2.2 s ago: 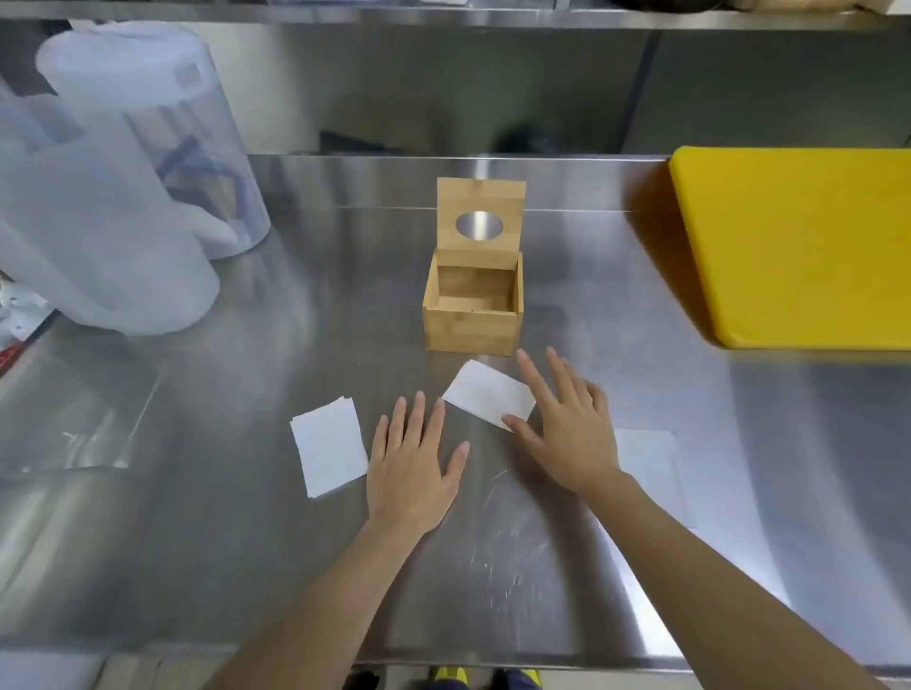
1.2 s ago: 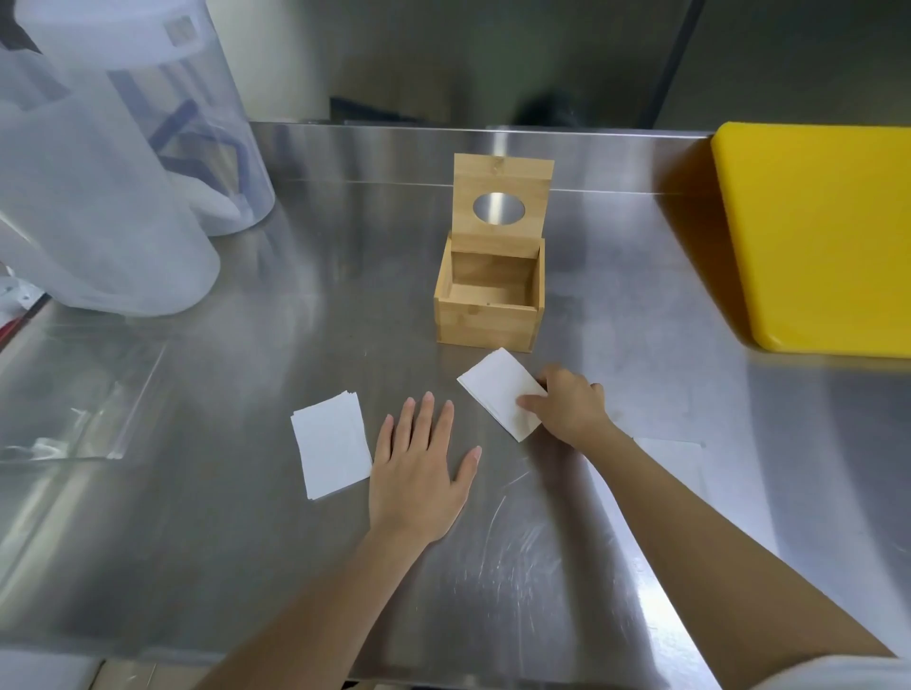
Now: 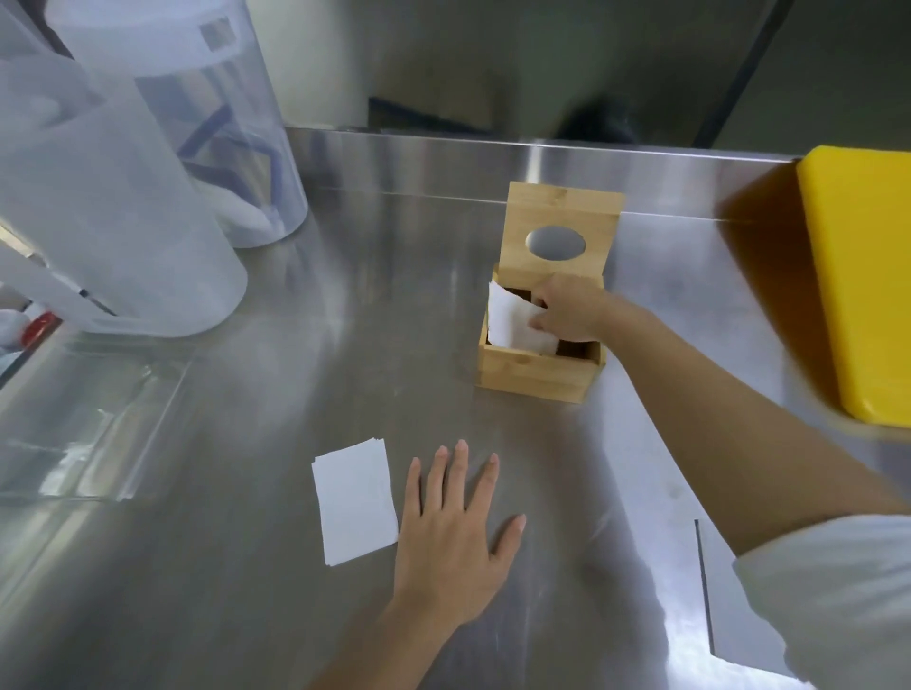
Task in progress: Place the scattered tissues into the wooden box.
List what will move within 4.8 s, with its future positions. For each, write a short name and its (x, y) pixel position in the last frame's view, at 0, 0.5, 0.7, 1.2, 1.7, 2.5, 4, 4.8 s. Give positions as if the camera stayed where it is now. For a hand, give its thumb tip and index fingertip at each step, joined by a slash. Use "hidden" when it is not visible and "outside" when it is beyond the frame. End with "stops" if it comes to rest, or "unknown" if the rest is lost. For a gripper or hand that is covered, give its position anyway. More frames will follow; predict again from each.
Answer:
white folded tissue: (736, 605) (736, 605) (736, 605) (736, 605) (736, 605) (757, 614) (547, 316) (517, 336)
left hand: (513, 517)/(484, 472) (515, 519)/(485, 474) (514, 514)/(484, 472) (513, 519)/(483, 479) (513, 513)/(483, 468) (512, 510)/(485, 451) (511, 513)/(483, 467) (512, 517)/(483, 471)
right hand: (535, 317)/(550, 326) (550, 327)/(551, 344) (546, 332)/(543, 335) (523, 337)/(516, 335) (510, 330)/(520, 333) (755, 525)/(796, 532) (576, 280)/(563, 292) (534, 326)/(529, 340)

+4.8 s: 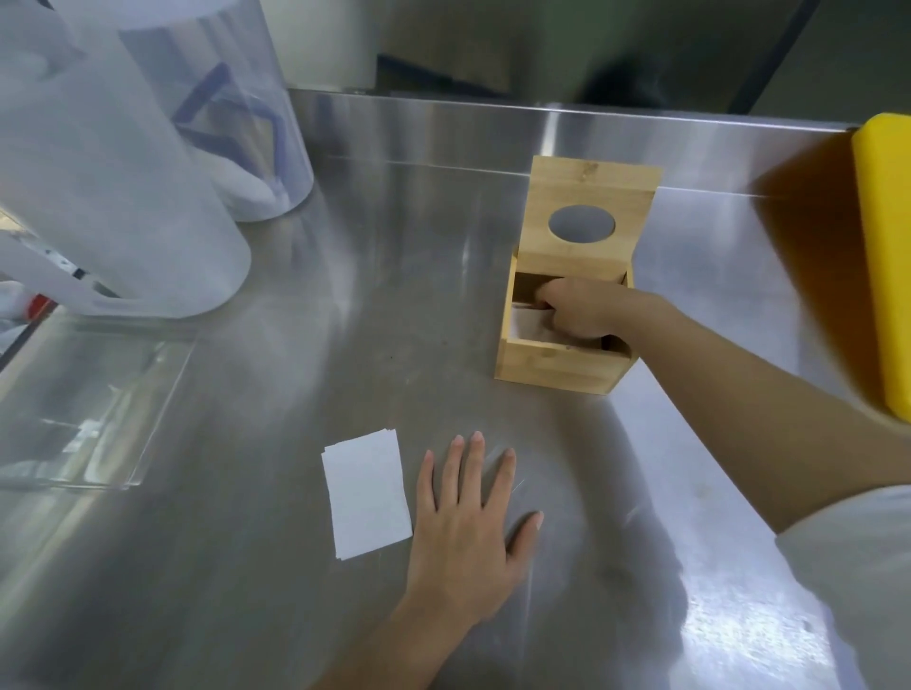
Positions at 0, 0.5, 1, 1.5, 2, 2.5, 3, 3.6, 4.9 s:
white folded tissue: (367, 492) (367, 492) (367, 492) (367, 492) (367, 492) (368, 491) (388, 480) (423, 485) (571, 336)
left hand: (528, 514)/(498, 464) (528, 513)/(498, 463) (529, 513)/(498, 463) (530, 511)/(499, 460) (506, 554)/(488, 516) (494, 600)/(486, 541) (491, 596)/(483, 536) (491, 598)/(483, 537) (545, 533)/(515, 462)
right hand: (556, 312)/(550, 327) (557, 319)/(540, 325) (550, 326)/(528, 326) (455, 292)/(449, 294) (409, 415)/(409, 418) (369, 482)/(366, 425) (409, 466)/(406, 435) (408, 486)/(402, 441) (555, 301)/(571, 320)

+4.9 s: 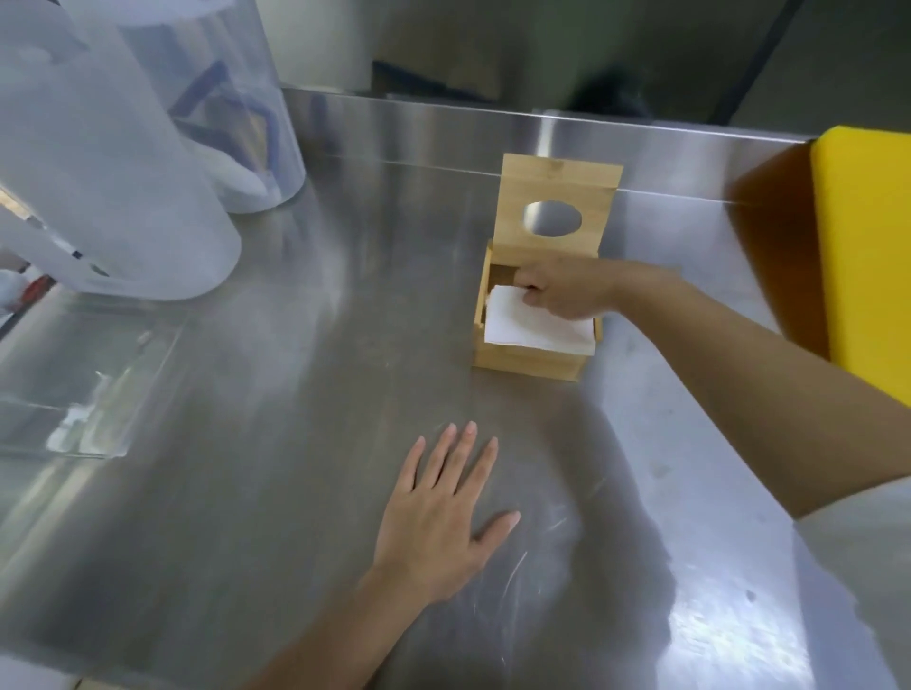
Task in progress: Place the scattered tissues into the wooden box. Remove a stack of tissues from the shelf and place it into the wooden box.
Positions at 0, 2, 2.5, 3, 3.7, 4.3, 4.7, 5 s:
stack of white tissues: hidden outside outside outside outside (540, 43) (519, 87) (555, 87)
left hand: (511, 507)/(487, 443) (447, 166)/(457, 170) outside outside outside outside/(543, 3) (525, 19)/(533, 48) (542, 36)/(539, 51)
right hand: (526, 290)/(540, 308) (617, 106)/(608, 94) outside outside outside outside/(567, 13) (561, 15)/(553, 38) (607, 13)/(586, 39)

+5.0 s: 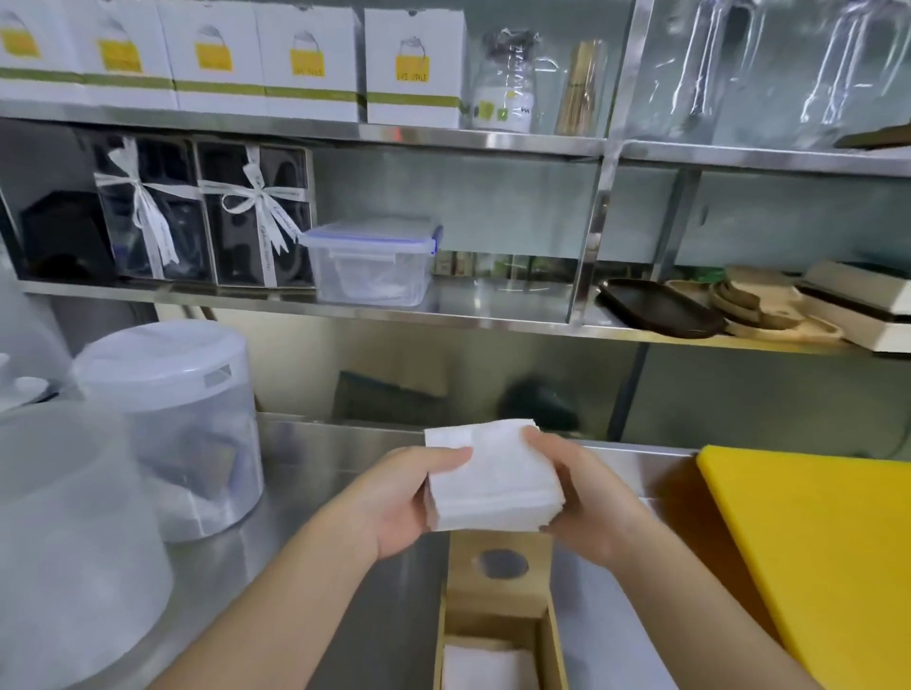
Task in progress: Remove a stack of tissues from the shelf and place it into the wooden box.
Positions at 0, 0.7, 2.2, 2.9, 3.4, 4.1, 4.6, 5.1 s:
stack of white tissues: (490, 475) (513, 586) (498, 643) (505, 656) (500, 672) (502, 672) (507, 685) (510, 685)
wooden tissue box with hinged lid: (498, 633) (498, 633) (498, 633) (498, 633) (501, 689) (500, 683) (502, 682) (508, 679)
left hand: (475, 454)/(474, 449) (474, 570)/(474, 568) (472, 623)/(462, 600) (484, 639)/(476, 626) (474, 649)/(455, 649) (474, 653)/(463, 650) (507, 662)/(507, 641) (493, 675)/(503, 636)
right hand: (519, 437)/(508, 444) (547, 554)/(545, 575) (529, 620)/(536, 622) (532, 627)/(543, 608) (536, 647)/(531, 633) (535, 624)/(536, 601) (528, 688)/(511, 660) (528, 680)/(522, 653)

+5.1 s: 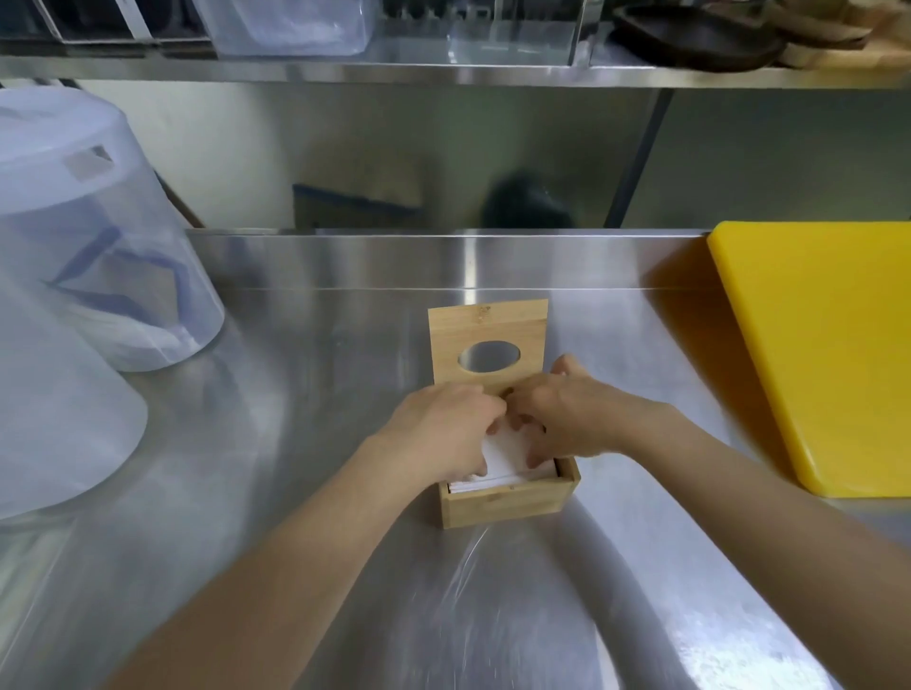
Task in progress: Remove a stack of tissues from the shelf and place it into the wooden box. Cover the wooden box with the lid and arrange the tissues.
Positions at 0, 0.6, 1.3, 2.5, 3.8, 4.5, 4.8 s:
stack of white tissues: (503, 458) (496, 458) (505, 443) (505, 443) hidden (498, 436) (503, 433)
left hand: (486, 452)/(494, 420) (464, 467)/(472, 450) (445, 398)/(444, 373) (479, 482)/(443, 393) (491, 422)/(496, 366) (502, 431)/(502, 446) (506, 424)/(498, 435)
right hand: (521, 452)/(514, 432) (525, 451)/(526, 443) (535, 380)/(523, 354) (536, 440)/(517, 396) (499, 437)/(484, 380) (502, 427)/(508, 429) (510, 424)/(506, 431)

